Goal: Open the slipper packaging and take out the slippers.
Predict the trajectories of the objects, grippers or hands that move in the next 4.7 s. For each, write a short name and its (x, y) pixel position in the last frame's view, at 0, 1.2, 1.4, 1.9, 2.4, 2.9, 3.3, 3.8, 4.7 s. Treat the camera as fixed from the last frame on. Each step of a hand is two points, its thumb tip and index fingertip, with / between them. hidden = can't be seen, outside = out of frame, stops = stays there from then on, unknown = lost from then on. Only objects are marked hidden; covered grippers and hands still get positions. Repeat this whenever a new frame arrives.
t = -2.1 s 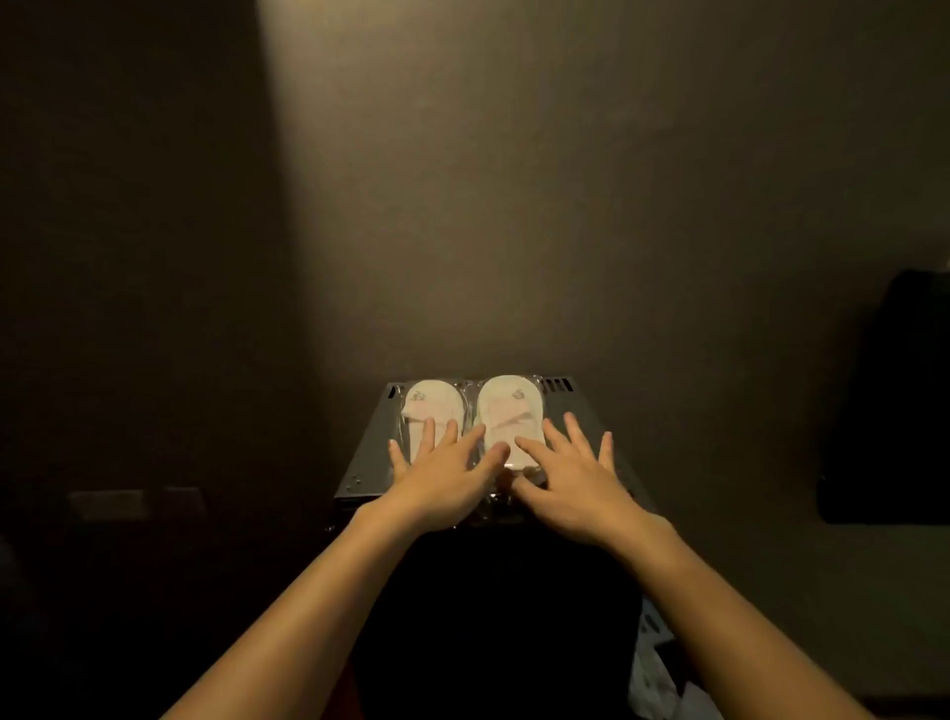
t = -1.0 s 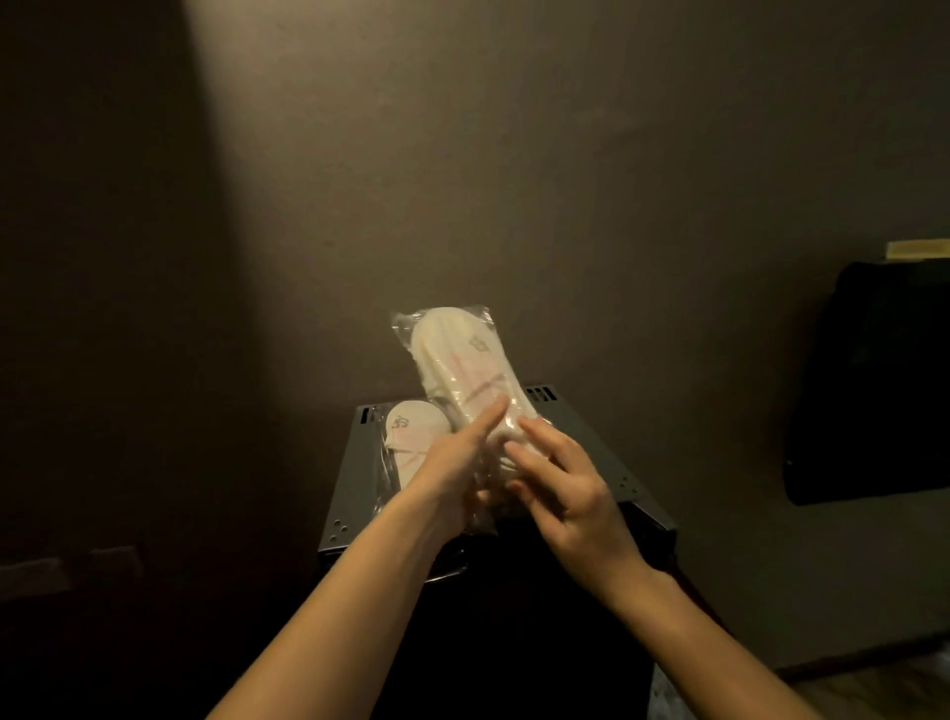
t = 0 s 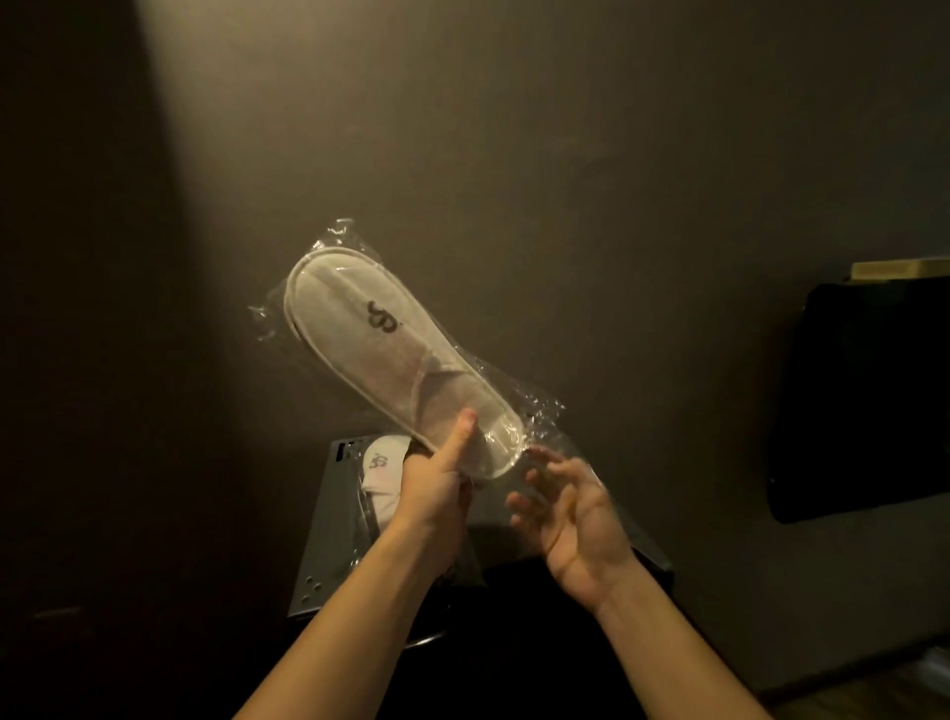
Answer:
white slipper with white trim: (404, 361) (485, 379) (491, 389) (506, 409) (510, 416) (548, 359) (482, 353) (508, 415) (527, 489)
clear plastic slipper bag: (408, 364) (451, 357) (441, 363) (401, 376) (364, 379) (288, 384) (456, 452) (503, 474) (530, 571)
left hand: (482, 416)/(490, 435) (461, 375)/(490, 382) (444, 379)/(470, 387) (424, 386)/(429, 391) (397, 392)/(412, 399) (334, 405)/(313, 388) (468, 432)/(458, 414) (497, 398)/(515, 418) (437, 468)/(427, 456)
right hand: (538, 467)/(522, 448) (555, 419)/(561, 406) (557, 421)/(564, 409) (582, 416)/(585, 411) (578, 414)/(582, 411) (637, 377)/(635, 382) (535, 411)/(542, 400) (533, 465)/(551, 471) (548, 495)/(575, 473)

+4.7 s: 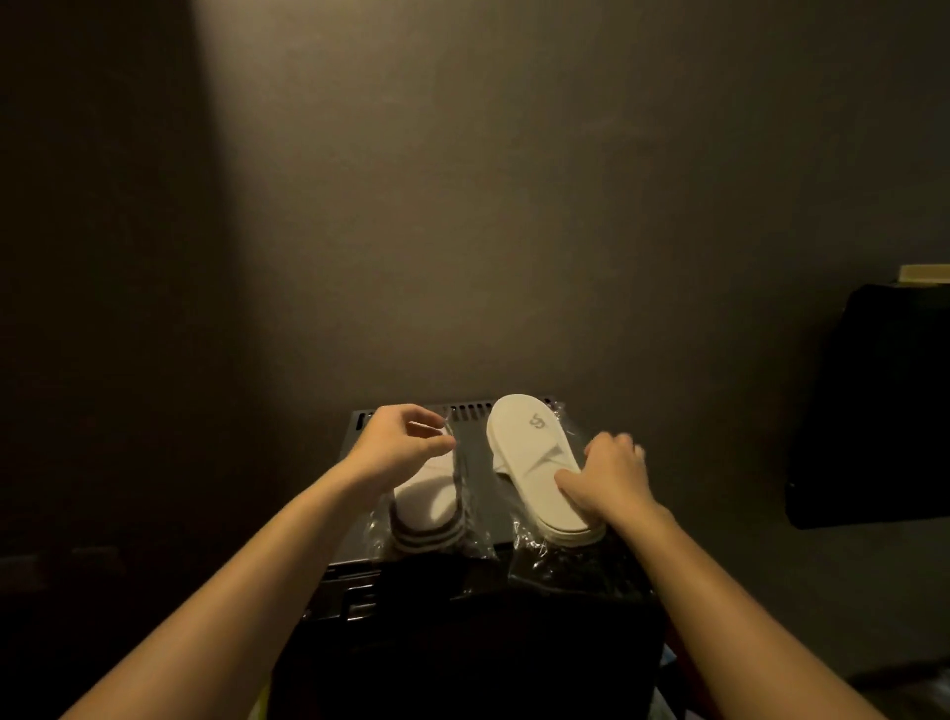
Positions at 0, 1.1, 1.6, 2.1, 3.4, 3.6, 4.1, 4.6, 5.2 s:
white slipper with white trim: (542, 468) (522, 488) stops
pair of white slippers with dark trim: (427, 487) (385, 365) (398, 376) (386, 375) (453, 408) (439, 404) (453, 393) (555, 324) (400, 426)
clear plastic slipper bag: (429, 502) (389, 376) (405, 391) (403, 398) (383, 414) (376, 404) (369, 409) (293, 407) (443, 554)
left hand: (454, 441)/(445, 428) (415, 385)/(420, 396) (433, 392)/(447, 405) (435, 395)/(445, 404) (400, 415)/(413, 416) (408, 411)/(416, 412) (399, 411)/(401, 404) (346, 430)/(328, 406) (399, 454)/(373, 453)
right hand: (561, 476)/(590, 458) (511, 461)/(485, 451) (485, 433)/(480, 429) (496, 425)/(505, 423) (546, 402)/(555, 402) (528, 409)/(533, 414) (511, 402)/(509, 403) (588, 330)/(606, 346) (458, 376)/(474, 402)

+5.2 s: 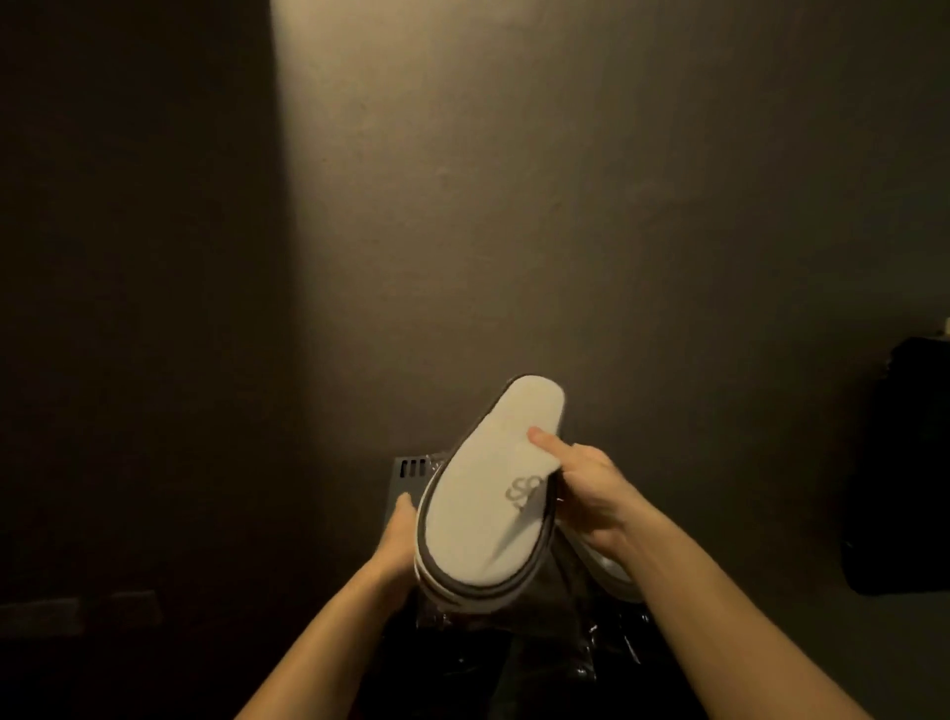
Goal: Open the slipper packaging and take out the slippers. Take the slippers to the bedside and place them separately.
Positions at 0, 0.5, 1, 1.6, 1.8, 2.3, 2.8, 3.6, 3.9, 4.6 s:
white slipper with white trim: (606, 564) (606, 564) (602, 517) (591, 500) (607, 451) (643, 483) outside hidden hidden hidden
pair of white slippers with dark trim: (497, 482) (475, 501) (500, 522) (503, 503) (505, 476) (548, 449) outside hidden hidden hidden
clear plastic slipper bag: (505, 612) (540, 589) (532, 631) (532, 631) (532, 631) (532, 631) (532, 631) hidden hidden hidden
left hand: (453, 505)/(422, 502) (490, 505)/(466, 509) (509, 530)/(478, 529) (511, 513)/(480, 501) (507, 494)/(483, 470) (575, 476)/(562, 463) outside unknown
right hand: (520, 428)/(528, 453) (533, 451)/(534, 463) (588, 526)/(617, 515) (586, 505)/(599, 495) (603, 462)/(609, 458) (639, 498)/(663, 471) outside unknown

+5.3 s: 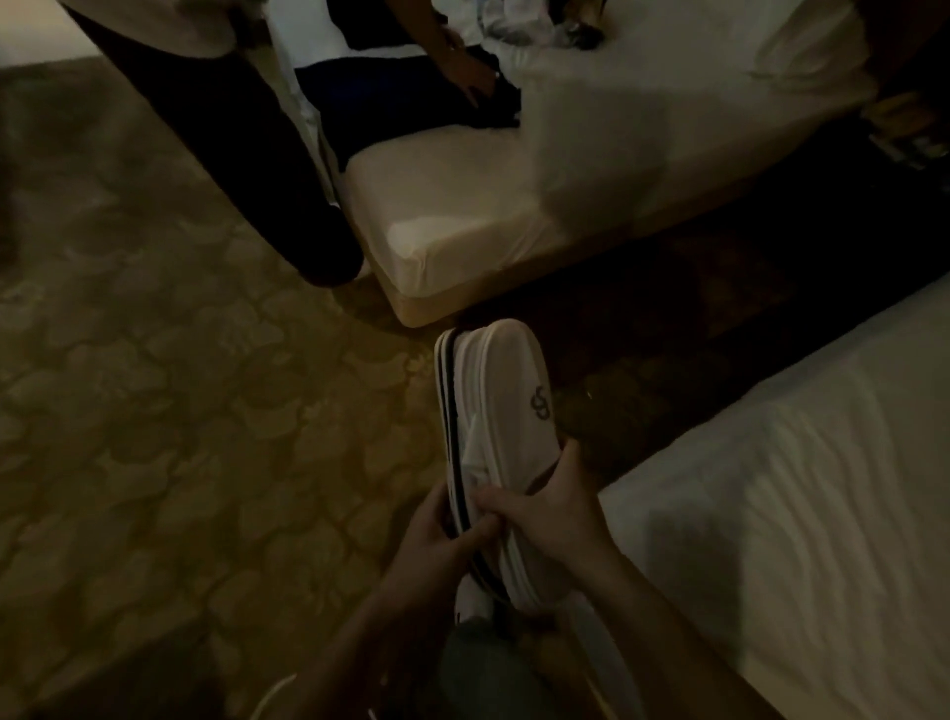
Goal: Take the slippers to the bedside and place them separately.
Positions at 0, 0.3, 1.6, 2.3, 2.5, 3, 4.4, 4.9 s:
white slipper with white trim: (522, 460) (494, 390) (478, 390) (510, 370) (533, 400) (517, 422) (503, 430) (502, 432)
white slipper with white trim: hidden hidden (445, 387) (475, 369) (503, 392) hidden (523, 417) (523, 417)
pair of white slippers with dark trim: (457, 438) (453, 387) (431, 386) (427, 383) (432, 386) (448, 405) (460, 403) (456, 401)
left hand: (498, 518)/(491, 475) (471, 418)/(463, 397) (466, 410)/(456, 393) (447, 397)/(429, 389) (448, 398)/(429, 387) (456, 416)/(446, 407) (470, 413)/(459, 403) (465, 412)/(453, 402)
right hand: (472, 483)/(544, 430) (463, 408)/(511, 370) (463, 417)/(493, 371) (499, 402)/(525, 361) (517, 420)/(546, 392) (509, 441)/(533, 415) (490, 444)/(516, 426) (494, 445)/(513, 434)

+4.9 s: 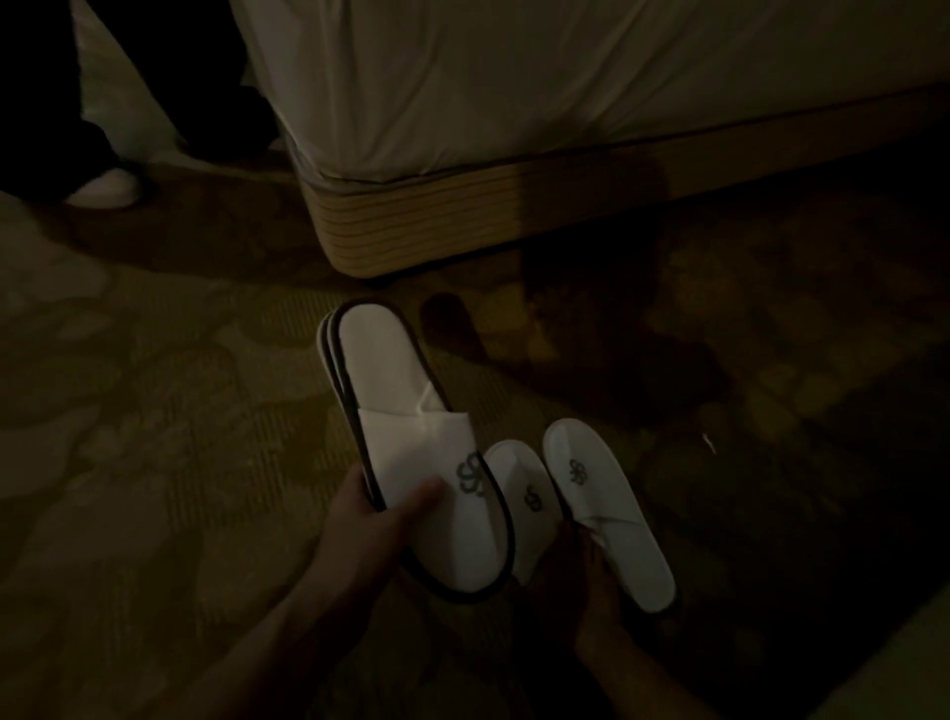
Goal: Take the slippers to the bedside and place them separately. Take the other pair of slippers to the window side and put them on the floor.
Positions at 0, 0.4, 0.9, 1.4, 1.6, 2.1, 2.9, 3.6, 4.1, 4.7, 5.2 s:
white slipper with white trim: (534, 520) (534, 522) (542, 525) (540, 529) (543, 526) (554, 518) (566, 540) (566, 540) (566, 540) hidden hidden
pair of white slippers with dark trim: (419, 447) (393, 417) (393, 430) (394, 441) (397, 440) (404, 444) (394, 428) hidden hidden hidden hidden
left hand: (441, 484)/(412, 449) (418, 461)/(393, 420) (416, 472)/(392, 436) (419, 486)/(392, 445) (421, 485)/(396, 444) (426, 492)/(399, 446) (421, 483)/(398, 430) unknown
right hand: (516, 558)/(556, 523) (533, 577)/(570, 514) (556, 601)/(583, 523) (552, 599)/(580, 526) (557, 594)/(584, 523) (586, 584)/(597, 523) (599, 584)/(616, 525) unknown

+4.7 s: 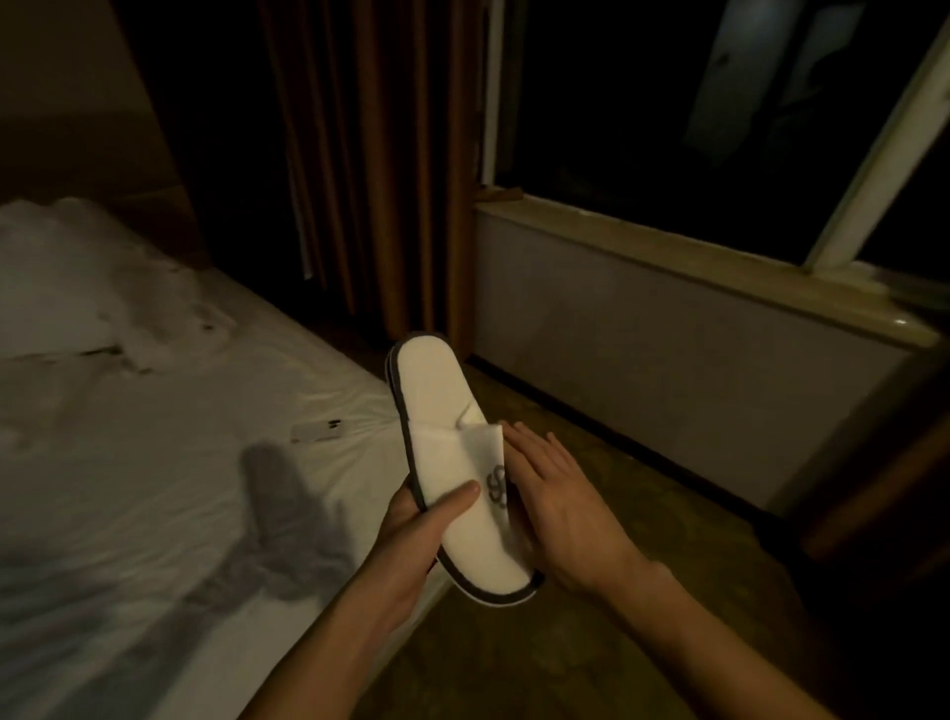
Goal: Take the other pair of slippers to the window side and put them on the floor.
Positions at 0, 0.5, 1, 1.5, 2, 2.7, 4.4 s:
pair of white slippers with dark trim: (460, 466) (546, 336) (580, 278) (592, 188) (567, 196) (541, 232) (509, 418)
left hand: (480, 491)/(466, 464) (553, 340)/(535, 332) (587, 264)/(592, 256) (611, 181)/(588, 196) (566, 202)/(561, 209) (546, 237)/(538, 232) (482, 419)/(477, 412)
right hand: (492, 503)/(490, 425) (567, 339)/(563, 317) (620, 282)/(600, 241) (596, 221)/(608, 189) (579, 211)/(592, 181) (546, 238)/(551, 229) (511, 421)/(508, 422)

